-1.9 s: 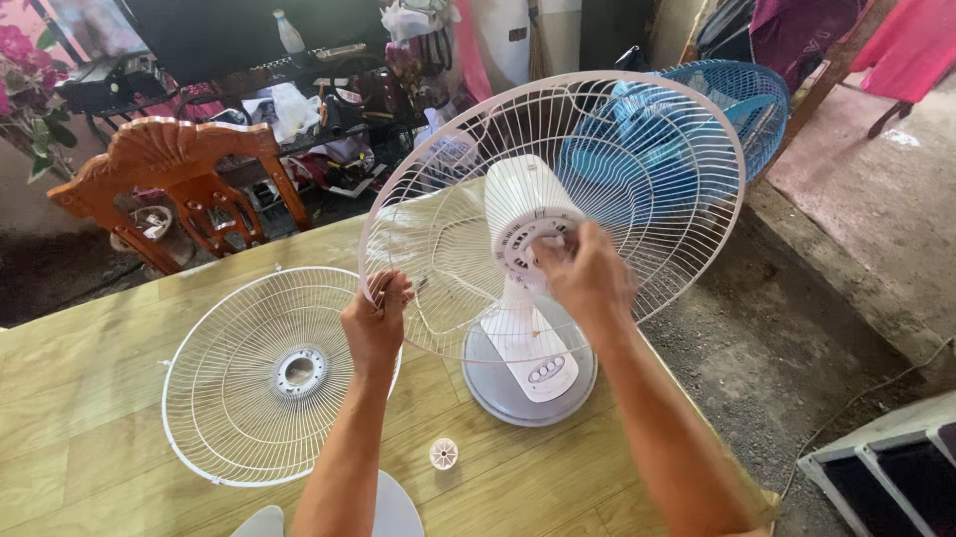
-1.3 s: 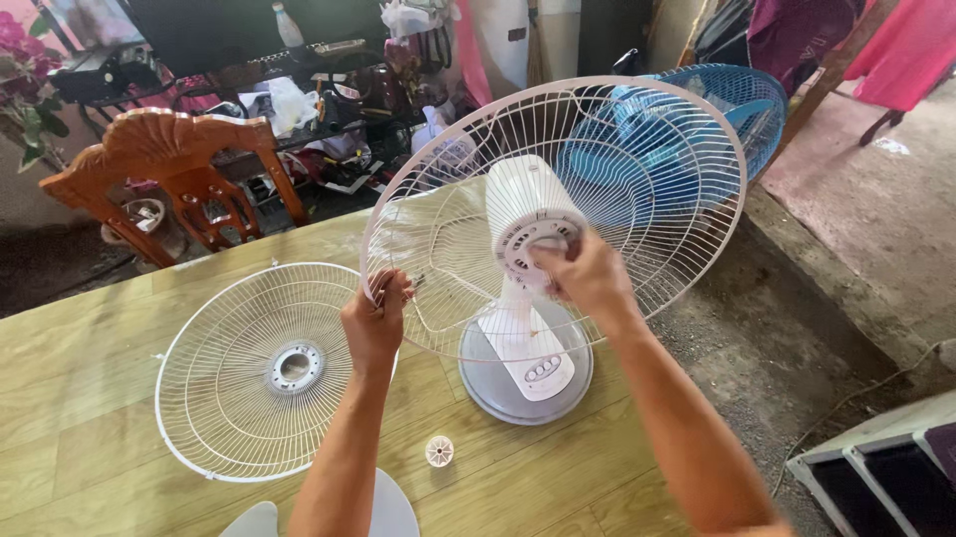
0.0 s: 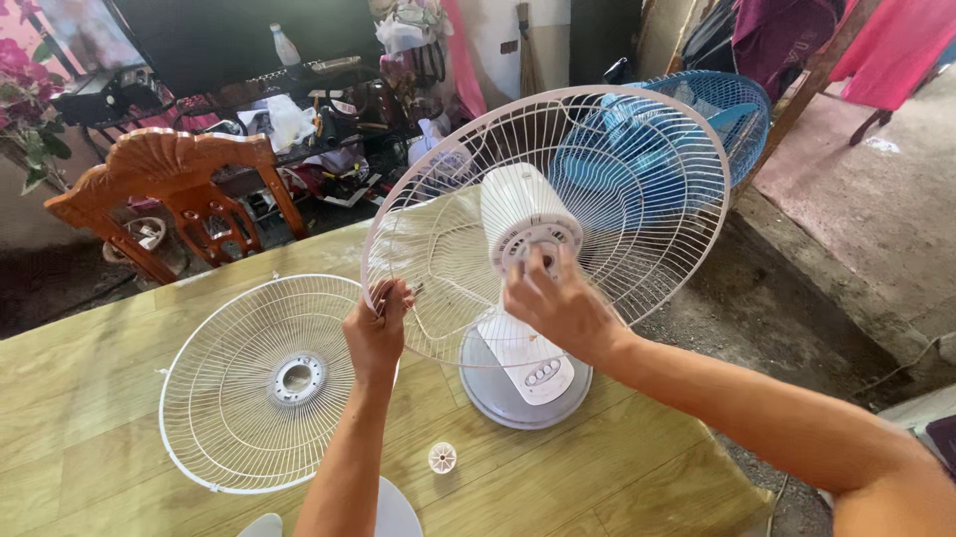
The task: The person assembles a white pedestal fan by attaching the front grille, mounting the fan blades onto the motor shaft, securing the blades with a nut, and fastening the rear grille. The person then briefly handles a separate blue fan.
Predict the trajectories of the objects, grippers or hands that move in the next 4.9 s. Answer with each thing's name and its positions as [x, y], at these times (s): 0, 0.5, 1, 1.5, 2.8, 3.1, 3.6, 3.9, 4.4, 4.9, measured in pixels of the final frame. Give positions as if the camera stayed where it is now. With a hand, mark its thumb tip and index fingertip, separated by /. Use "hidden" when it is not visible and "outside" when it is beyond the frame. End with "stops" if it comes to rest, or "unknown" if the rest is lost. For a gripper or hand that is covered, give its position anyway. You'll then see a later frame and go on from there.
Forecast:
white rear wire grille with wide rim: [544, 228] [546, 230] [546, 231] [548, 230] [558, 231] [581, 227] [574, 225] [572, 231] [561, 234] [558, 228]
left hand: [401, 289]/[397, 281] [401, 289]/[397, 283] [403, 289]/[399, 284] [398, 288]/[393, 278] [477, 183]/[426, 147] [477, 151]/[464, 142] [470, 151]/[451, 147] stops
right hand: [545, 305]/[510, 275] [539, 252]/[561, 241] [530, 278]/[524, 266] [546, 298]/[590, 267] [557, 277]/[549, 250] [557, 274]/[552, 248] [542, 292]/[556, 250] [535, 276]/[545, 262] [550, 284]/[520, 271] [532, 259]/[561, 251]

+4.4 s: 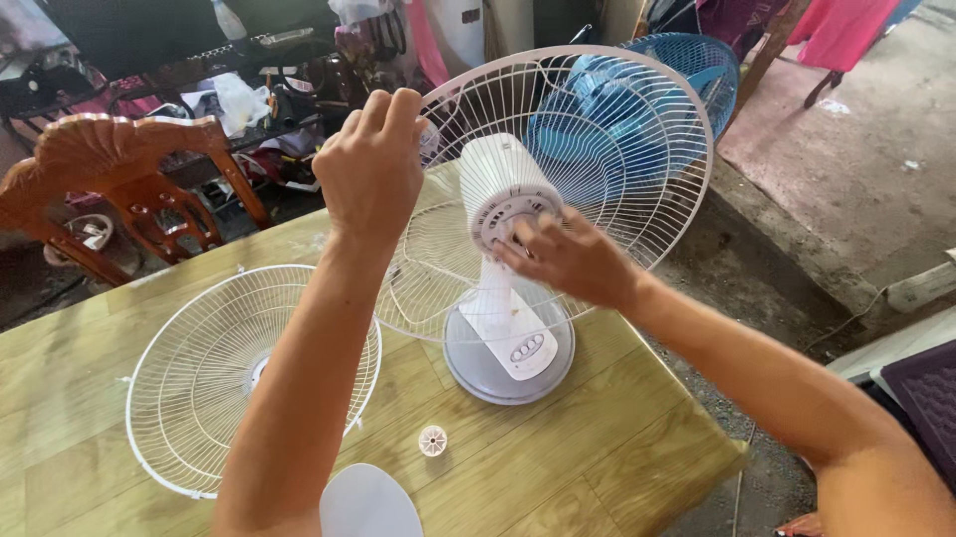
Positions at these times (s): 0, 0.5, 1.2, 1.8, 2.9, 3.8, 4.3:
left hand: [428, 121]/[408, 118] [426, 117]/[412, 116] [435, 112]/[420, 106] [375, 258]/[358, 247] [379, 260]/[363, 256] stops
right hand: [525, 255]/[493, 243] [505, 230]/[534, 220] [515, 241]/[543, 222] [508, 247]/[527, 209] [506, 248]/[546, 222] [528, 251]/[525, 232] [508, 244]/[542, 218]

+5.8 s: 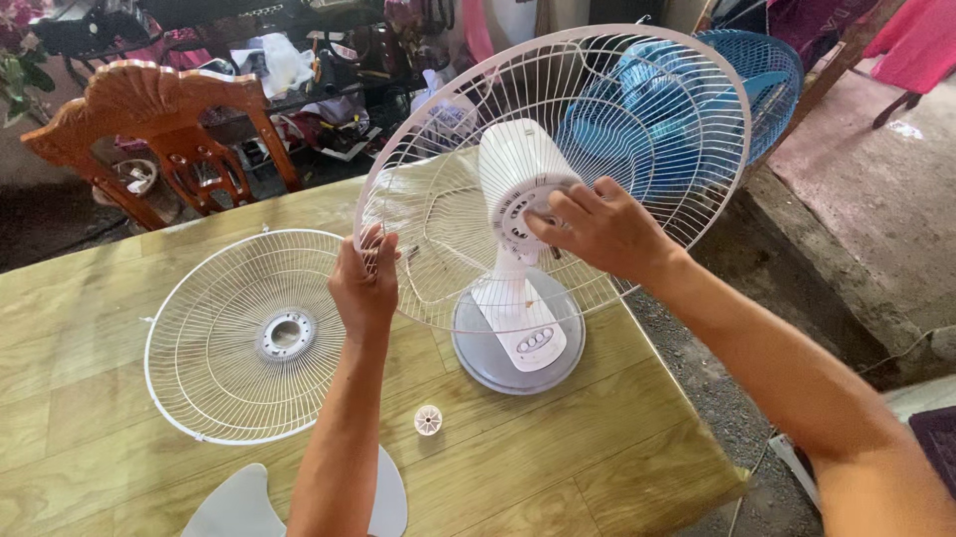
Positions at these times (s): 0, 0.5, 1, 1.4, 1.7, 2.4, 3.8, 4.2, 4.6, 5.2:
left hand: [392, 236]/[377, 234] [391, 237]/[376, 234] [394, 241]/[377, 236] [395, 250]/[376, 240] [406, 269]/[379, 239] [405, 264]/[406, 262] [412, 132]/[452, 80] [413, 127]/[446, 79] stops
right hand: [560, 231]/[537, 218] [528, 241]/[571, 221] [532, 240]/[539, 212] [528, 223]/[561, 216] [525, 243]/[565, 206] [507, 234]/[537, 213] [534, 228]/[518, 225] [531, 229]/[515, 219] [529, 228]/[519, 218] [524, 235]/[519, 220]

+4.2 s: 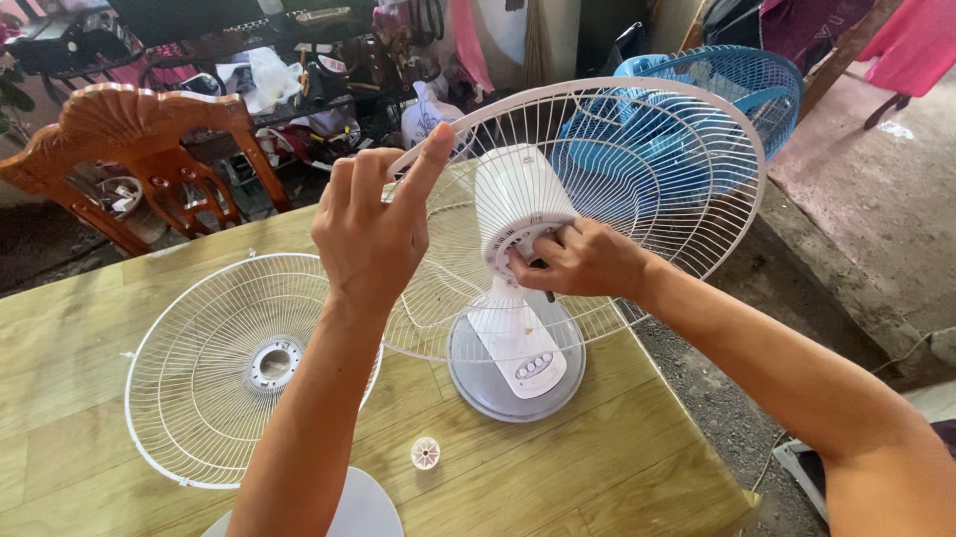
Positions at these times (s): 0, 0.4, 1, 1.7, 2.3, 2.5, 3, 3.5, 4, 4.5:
white plastic grille lock nut: [535, 257] [538, 257] [539, 256] [539, 257] [539, 259] [538, 262] [536, 257] [535, 267] [537, 279] [533, 264]
white rear wire grille with wide rim: [556, 225] [558, 226] [562, 225] [560, 226] [562, 222] [561, 231] [552, 230] [549, 243] [555, 239] [554, 230]
left hand: [409, 170]/[444, 125] [410, 168]/[448, 127] [412, 167]/[445, 126] [407, 163]/[442, 123] [414, 168]/[435, 125] [411, 177]/[439, 132] [413, 181]/[444, 139] [409, 183]/[441, 142] [412, 189]/[436, 140] [407, 180]/[429, 130]
right hand: [533, 262]/[516, 253] [531, 261]/[521, 252] [526, 268]/[521, 254] [518, 272]/[518, 250] [511, 268]/[557, 241] [519, 254]/[560, 246] [524, 241]/[560, 245] [527, 241]/[556, 250] [529, 306]/[517, 266] [525, 260]/[530, 254]

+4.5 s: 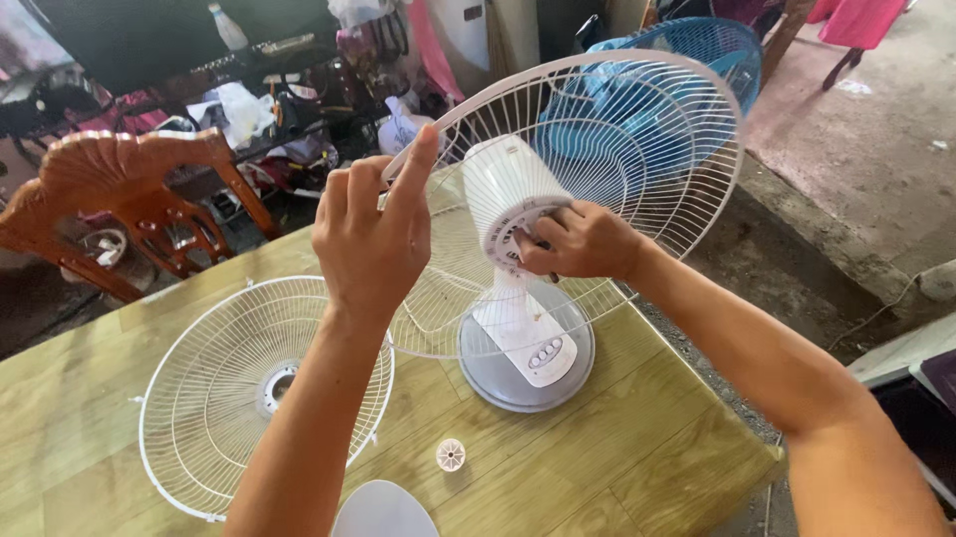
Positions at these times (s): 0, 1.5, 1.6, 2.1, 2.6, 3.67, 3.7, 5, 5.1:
white plastic grille lock nut: [538, 243] [514, 240] stops
white three-blade fan propeller: [381, 515] [381, 515] [381, 515] outside outside [743, 403] [753, 401] [766, 382] [754, 379]
white rear wire grille with wide rim: [551, 209] [490, 220] stops
left hand: [406, 180]/[426, 126] [372, 505]/[369, 469] [367, 504]/[360, 472] [340, 510]/[298, 492] outside [621, 346]/[599, 339] [629, 344]/[605, 337] [661, 385]/[651, 331] [694, 405]/[680, 338]
right hand: [524, 246]/[528, 238] [454, 446]/[430, 431] [453, 445]/[428, 424] [385, 519]/[359, 482] [363, 490]/[375, 488] [703, 342]/[723, 311] [706, 345]/[727, 312] [722, 356]/[698, 305] [762, 367]/[745, 321]

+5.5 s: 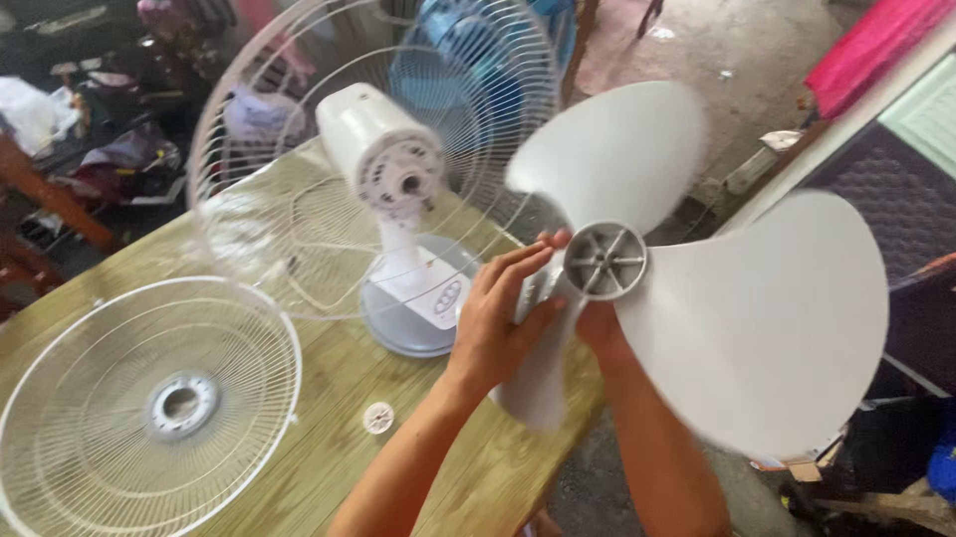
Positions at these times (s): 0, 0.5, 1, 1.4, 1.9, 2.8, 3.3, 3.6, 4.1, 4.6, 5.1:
white three-blade fan propeller: [605, 261] [496, 240] [475, 232] [451, 224] [450, 224] [458, 222] [449, 223] [450, 224] [449, 223] [448, 223] [436, 216]
white rear wire grille with wide rim: [381, 146] [381, 146] [375, 166] [375, 163] [385, 172] [395, 169] [401, 163] [398, 162] [399, 163] [402, 167] [407, 162]
white fan body with motor and grey base: [399, 233] [399, 233] [396, 239] [397, 228] [407, 228] [416, 229] [415, 220] stops
left hand: [558, 304]/[548, 251] [225, 248]/[131, 221] [240, 247]/[214, 205] [257, 248]/[224, 200] [268, 251]/[235, 202] [276, 262]/[251, 204] [273, 257]/[248, 202] [270, 255]/[244, 203] [268, 256]/[245, 201] [269, 258]/[246, 201] [263, 252]/[240, 199]
right hand: [620, 261]/[595, 236] [543, 261]/[539, 217] [489, 262]/[503, 209] [466, 264]/[485, 199] [455, 267]/[488, 195] [474, 265]/[486, 195] [457, 269]/[474, 197] [458, 269]/[478, 196] [454, 266]/[478, 194] [446, 268]/[481, 192] [434, 251]/[461, 182]

